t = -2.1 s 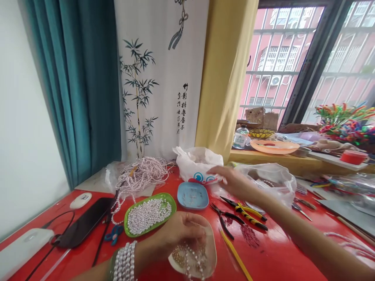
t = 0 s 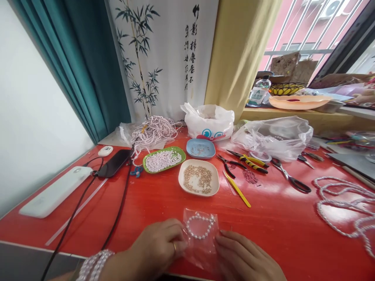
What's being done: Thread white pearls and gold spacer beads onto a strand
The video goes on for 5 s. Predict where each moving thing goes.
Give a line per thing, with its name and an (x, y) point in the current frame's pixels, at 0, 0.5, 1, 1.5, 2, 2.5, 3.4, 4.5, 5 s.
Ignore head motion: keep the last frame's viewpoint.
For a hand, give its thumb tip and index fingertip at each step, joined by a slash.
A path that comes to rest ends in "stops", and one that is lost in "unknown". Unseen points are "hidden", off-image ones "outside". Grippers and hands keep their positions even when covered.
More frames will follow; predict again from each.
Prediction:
pearl and gold bead bracelet: (199, 226) (200, 235) (200, 235) (200, 236) (200, 237) (200, 237) (202, 241) hidden hidden
left hand: (187, 246)/(191, 251) (183, 252)/(185, 252) (182, 241)/(180, 246) (179, 243)/(177, 244) (179, 245)/(181, 247) (180, 245)/(183, 248) (184, 250)/(194, 240) (196, 190)/(201, 188) unknown

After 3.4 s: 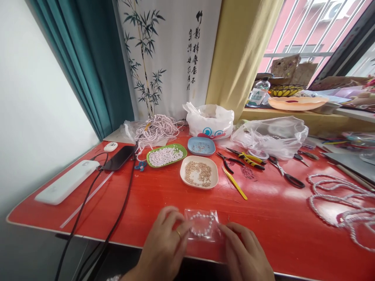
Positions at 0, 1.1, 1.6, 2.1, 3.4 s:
large translucent plastic bag: (270, 137) (270, 137) (271, 133) (269, 130) (277, 132)
left hand: (186, 233)/(194, 224) (197, 182)/(202, 180) unknown
right hand: (227, 242)/(218, 226) (283, 132)/(280, 129) (278, 136)/(271, 139) (289, 125)/(284, 128) (225, 155)/(218, 156)

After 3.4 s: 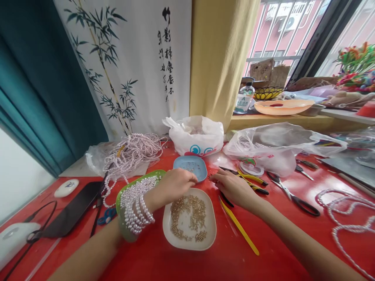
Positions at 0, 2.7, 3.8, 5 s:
black-handled cutting pliers: (225, 197) (225, 197) (225, 197) (215, 183)
left hand: (194, 182)/(199, 184) (167, 181)/(171, 182) (192, 208)/(197, 215) unknown
right hand: (218, 182)/(210, 183) (235, 197)/(228, 194) (231, 195)/(227, 195) (215, 181)/(209, 181)

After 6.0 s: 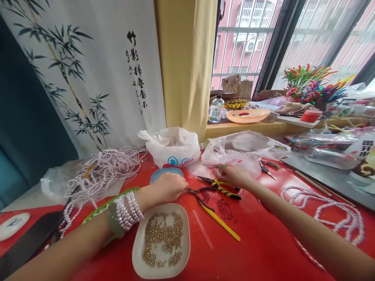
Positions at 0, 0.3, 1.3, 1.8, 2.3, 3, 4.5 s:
round spool of clear beading thread: (221, 172) (226, 167) (195, 209) (207, 226) (195, 236) (188, 251) (188, 211)
black-handled cutting pliers: (202, 195) (202, 195) hidden hidden hidden hidden (212, 194)
left hand: (184, 189)/(181, 193) (183, 190)/(181, 195) (187, 216)/(199, 192) (197, 244)/(201, 194) (204, 277)/(203, 199) (177, 255)/(196, 224) (193, 194)/(192, 199)
right hand: (221, 176)/(220, 172) (224, 164)/(224, 166) (203, 202)/(207, 215) (219, 238)/(214, 244) (197, 256)/(196, 249) (189, 211)/(193, 223) (212, 202)/(208, 207)

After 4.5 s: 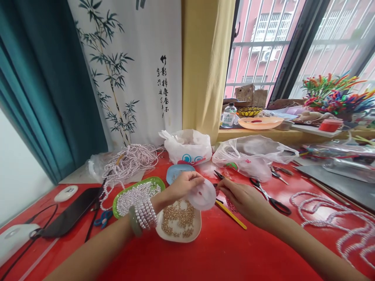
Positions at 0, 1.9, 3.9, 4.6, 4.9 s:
round spool of clear beading thread: (201, 194) (209, 176) (204, 173) stops
black-handled cutting pliers: (221, 187) (212, 190) stops
left hand: (207, 179)/(205, 185) (214, 163)/(214, 164) (177, 189)/(177, 192) (171, 184)/(173, 188) (176, 198)/(178, 203)
right hand: (222, 187)/(219, 193) (293, 234)/(279, 236) unknown

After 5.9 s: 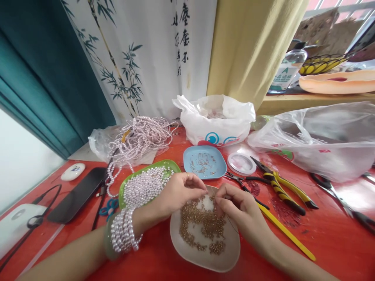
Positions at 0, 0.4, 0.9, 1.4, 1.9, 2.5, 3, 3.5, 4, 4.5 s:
left hand: (208, 193)/(205, 191) (207, 190)/(209, 189) (206, 193)/(207, 190) (201, 200)/(209, 201) (200, 204)/(206, 209) (199, 204)/(202, 211) (201, 206)/(201, 211) (212, 192)/(206, 194) (214, 192)/(207, 195) (214, 193)/(208, 196)
right hand: (218, 201)/(221, 210) (219, 207)/(223, 214) (218, 207)/(221, 215) (219, 206)/(222, 214) (220, 205)/(220, 213) (220, 204)/(222, 212) (220, 206)/(221, 213) (220, 209)/(222, 219) stops

